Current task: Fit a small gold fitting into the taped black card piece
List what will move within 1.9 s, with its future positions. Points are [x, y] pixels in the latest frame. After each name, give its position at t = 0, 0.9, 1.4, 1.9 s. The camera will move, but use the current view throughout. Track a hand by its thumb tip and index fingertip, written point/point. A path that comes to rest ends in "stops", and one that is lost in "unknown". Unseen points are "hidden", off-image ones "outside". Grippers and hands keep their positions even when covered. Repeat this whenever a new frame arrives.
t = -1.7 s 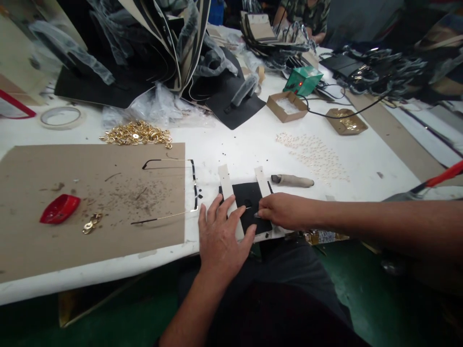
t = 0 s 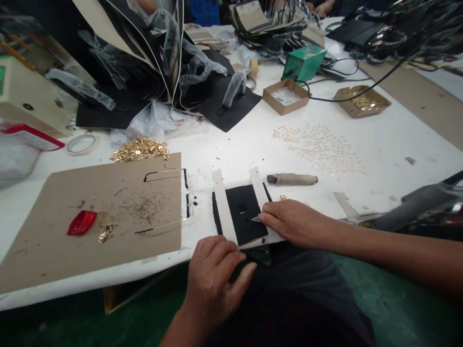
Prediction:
small pointed metal tool: [257, 219] [251, 222] [247, 224] [246, 225]
left hand: [250, 262]/[247, 262] [243, 243]/[243, 234] [241, 243]/[242, 233] [239, 242]/[241, 232]
right hand: [260, 215]/[274, 226] [252, 219]/[268, 227] [248, 223]/[265, 233] [247, 224]/[262, 233]

